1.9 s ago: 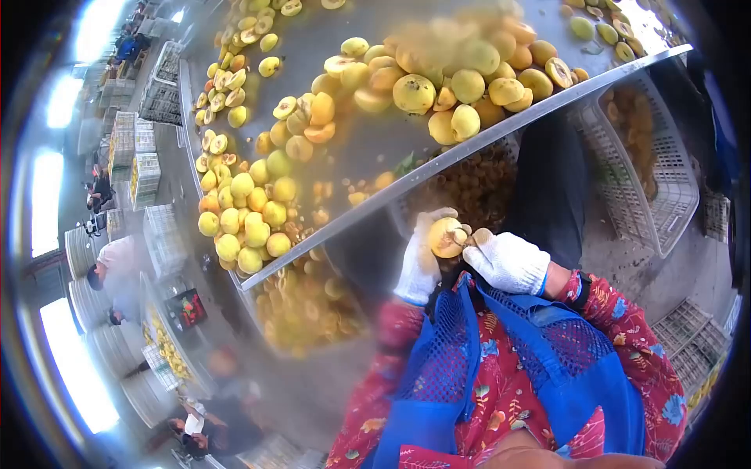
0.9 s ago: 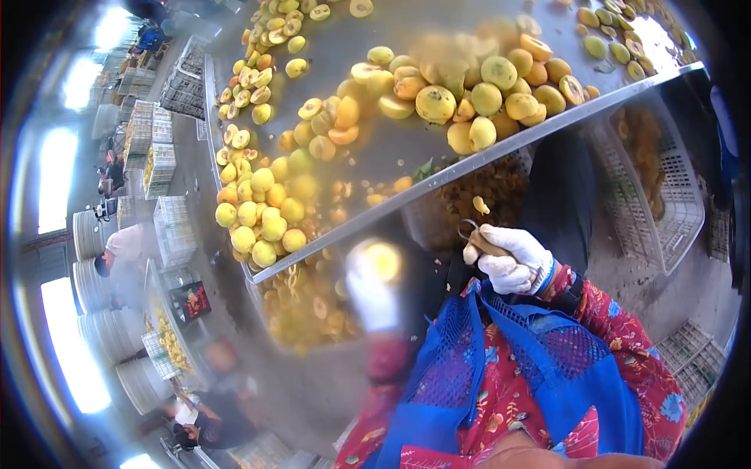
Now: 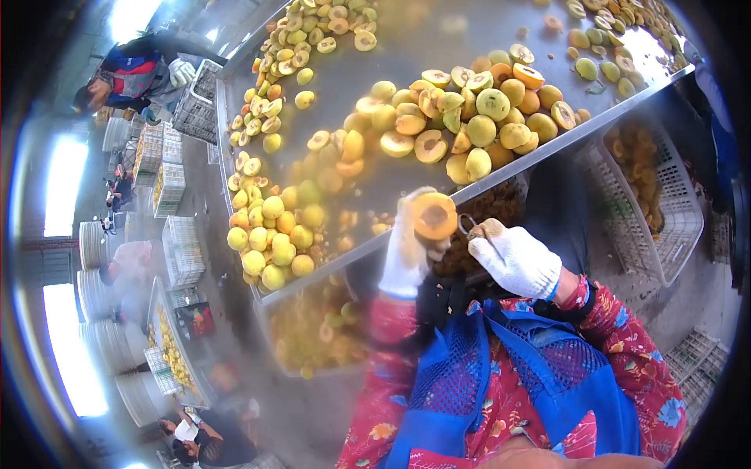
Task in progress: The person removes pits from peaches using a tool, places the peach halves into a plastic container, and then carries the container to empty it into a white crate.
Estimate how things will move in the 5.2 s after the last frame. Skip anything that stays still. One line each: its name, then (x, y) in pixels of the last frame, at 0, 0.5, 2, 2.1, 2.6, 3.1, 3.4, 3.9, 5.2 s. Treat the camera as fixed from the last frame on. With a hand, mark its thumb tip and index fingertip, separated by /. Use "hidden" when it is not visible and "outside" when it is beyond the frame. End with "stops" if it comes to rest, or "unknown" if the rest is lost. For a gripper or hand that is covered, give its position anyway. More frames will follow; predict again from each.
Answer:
wooden-handled pitting tool: (474, 231) (466, 251) (476, 274) (475, 274) (468, 275) (475, 255) (484, 249) (519, 209) (478, 273)
yellow peach half: (434, 217) (455, 240) (465, 256) (463, 255) (456, 261) (391, 283) hidden hidden hidden
yellow peach half: (478, 164) (478, 164) (478, 164) (478, 164) (478, 164) (478, 164) (478, 164) (475, 180) (467, 253)
left hand: (399, 199)/(429, 194) (434, 230)/(439, 224) (447, 247)/(460, 242) (444, 246)/(459, 242) (434, 249)/(455, 247) (371, 278)/(382, 267) (358, 260)/(333, 255) (474, 203)/(468, 173) (448, 239)/(468, 239)
right hand: (475, 245)/(478, 240) (462, 266)/(471, 278) (481, 265)/(484, 284) (480, 264)/(483, 282) (475, 262)/(474, 286) (479, 243)/(474, 273) (490, 243)/(488, 269) (524, 211)/(515, 234) (480, 259)/(483, 289)

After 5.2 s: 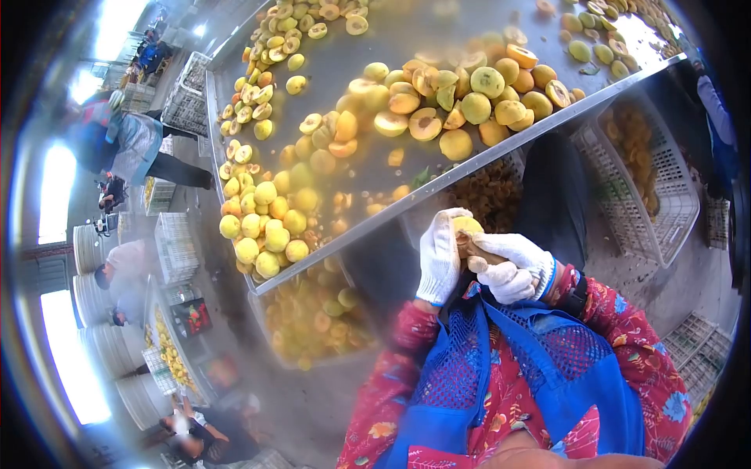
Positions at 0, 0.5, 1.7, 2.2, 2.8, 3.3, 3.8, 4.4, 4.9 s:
wooden-handled pitting tool: (479, 250) (461, 258) (452, 213) (456, 230) (468, 241) (478, 250) (467, 251) (472, 256) (479, 227)
yellow peach half: (466, 230) (427, 245) hidden hidden hidden hidden hidden hidden hidden
yellow peach half: (391, 123) (391, 123) (426, 203) (447, 217) (460, 225) (468, 228) (459, 230) (463, 238) (354, 271)
left hand: (446, 216)/(466, 216) (399, 231)/(430, 235) (396, 185)/(414, 182) (429, 214)/(433, 208) (445, 215)/(448, 209) (455, 219)/(462, 212) (444, 222)/(456, 213) (442, 229)/(460, 216) (341, 267)/(346, 261)
right hand: (480, 236)/(484, 266) (461, 242)/(463, 265) (452, 227)/(460, 228) (449, 240)/(456, 258) (469, 238)/(477, 271) (480, 234)/(482, 259) (472, 237)/(474, 260) (477, 240)/(481, 263) (483, 216)/(465, 243)

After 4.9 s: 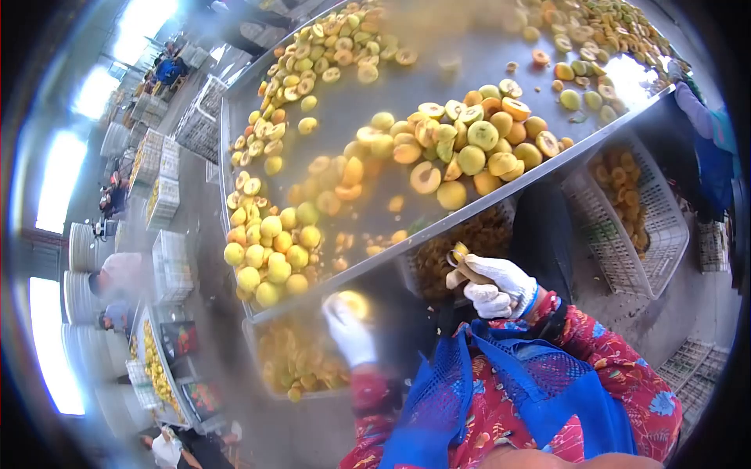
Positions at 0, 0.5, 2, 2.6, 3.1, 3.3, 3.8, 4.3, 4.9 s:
wooden-handled pitting tool: (467, 269) (476, 261) (462, 293) (467, 285) (459, 286) (445, 286) (457, 265) (439, 276) hidden
yellow peach half: (425, 178) (430, 173) (453, 266) (452, 267) hidden hidden hidden hidden hidden
yellow peach half: (349, 192) (349, 192) (349, 192) (349, 192) (349, 192) (349, 192) (364, 219) (423, 270) (429, 269)
left hand: (338, 301)/(343, 297) (434, 176)/(410, 174) (447, 261)/(442, 254) (435, 268)/(443, 255) (318, 344)/(302, 352) (301, 289)/(286, 292) (358, 218)/(361, 212) (415, 265)/(410, 254) (422, 278)/(418, 274)
right hand: (472, 259)/(454, 283) (481, 258)/(477, 281) (462, 280)/(474, 305) (477, 271)/(470, 289) (463, 273)/(451, 299) (449, 287)/(441, 282) (457, 280)/(463, 283) (434, 292)/(442, 277) (439, 285)/(442, 305)

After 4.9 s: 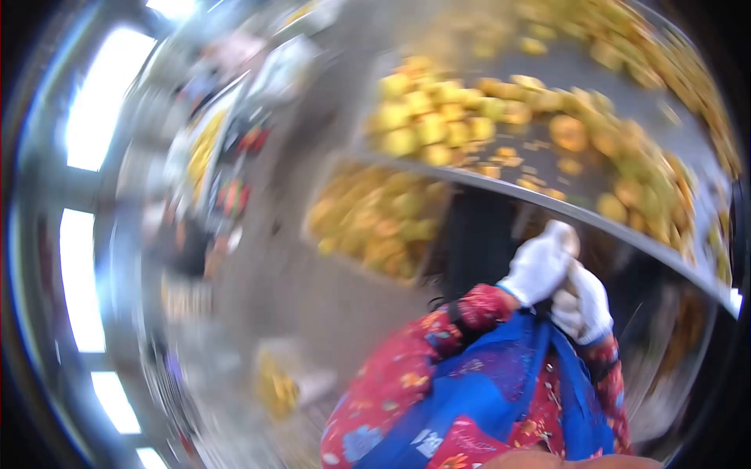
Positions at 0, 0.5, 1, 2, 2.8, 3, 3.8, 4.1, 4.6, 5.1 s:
left hand: (568, 242)/(563, 236) (534, 228)/(536, 231) (467, 205)/(475, 211) (361, 205)/(343, 205) (345, 177)/(336, 175) (331, 180)/(320, 177) (345, 224)/(331, 212) (347, 225)/(334, 214) (351, 223)/(338, 211) (377, 181)/(376, 161)
right hand: (576, 260)/(567, 278) (555, 246)/(538, 253) (546, 261)/(544, 253) (630, 209)/(632, 187) (636, 211)/(640, 197) (638, 212)/(641, 197) (599, 189)/(596, 172) (602, 197)/(596, 180) (550, 175)/(549, 165) (546, 178)/(544, 163)

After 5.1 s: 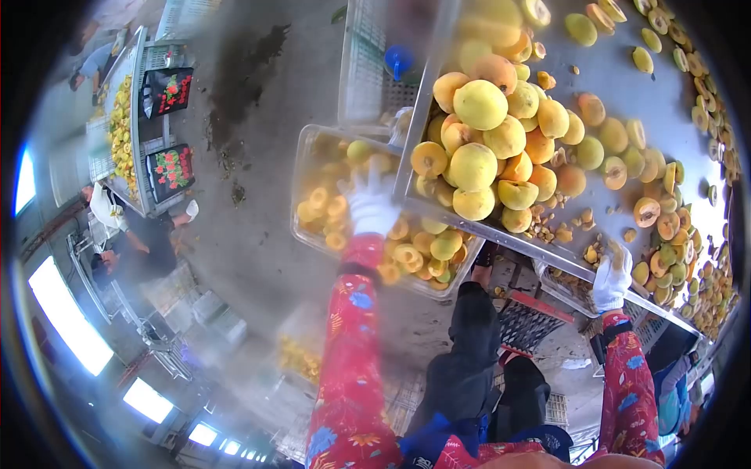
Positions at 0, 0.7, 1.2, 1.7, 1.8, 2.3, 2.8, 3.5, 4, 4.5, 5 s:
wooden-handled pitting tool: hidden (618, 259) (507, 363) hidden hidden hidden hidden hidden hidden hidden hidden
white crate of pitted peach halves: (385, 213) (385, 213) (385, 213) (385, 206) (386, 203) (377, 207) (374, 210) (390, 202) (397, 187) (421, 174) (402, 173)
left hand: (400, 198)/(392, 166) (351, 254)/(332, 238) (373, 312)/(362, 288) (304, 188)/(300, 180) (302, 187)/(298, 182) (292, 184)/(294, 184) (292, 183)/(292, 183) (310, 162)/(297, 154) (370, 92)/(365, 81) (427, 68)/(409, 74) (436, 71)/(417, 78)
right hand: (608, 260)/(612, 242) (609, 264)/(620, 252) (499, 367)/(506, 358) (477, 229)/(484, 234) (478, 229)/(476, 231) (468, 241)/(463, 238) (462, 250)/(458, 249) (463, 262)/(460, 262) (426, 269)/(419, 265) (438, 263)/(421, 262) (396, 277)/(387, 276)

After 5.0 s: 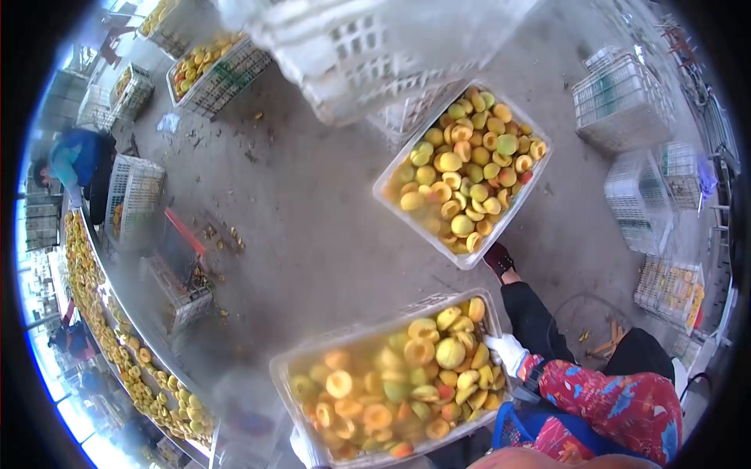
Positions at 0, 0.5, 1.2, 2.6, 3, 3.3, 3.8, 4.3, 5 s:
wooden-handled pitting tool: hidden hidden (593, 78) hidden hidden hidden hidden (139, 365) hidden
white crate of pitted peach halves: (393, 381) (506, 277) (526, 154) (509, 180) (509, 180) (509, 180) (509, 180) (509, 180) hidden
empty white crate with green stripe: (375, 47) (375, 47) (375, 47) outside outside (184, 57) (231, 396) (246, 442) (246, 442)
left hand: (299, 418)/(313, 422) (409, 392)/(423, 389) (498, 207)/(467, 213) (333, 466)/(316, 449) outside/(246, 464) unknown
right hand: (484, 339)/(487, 348) (606, 201)/(605, 213) (586, 87)/(584, 73) (515, 14)/(508, 16) outside unknown

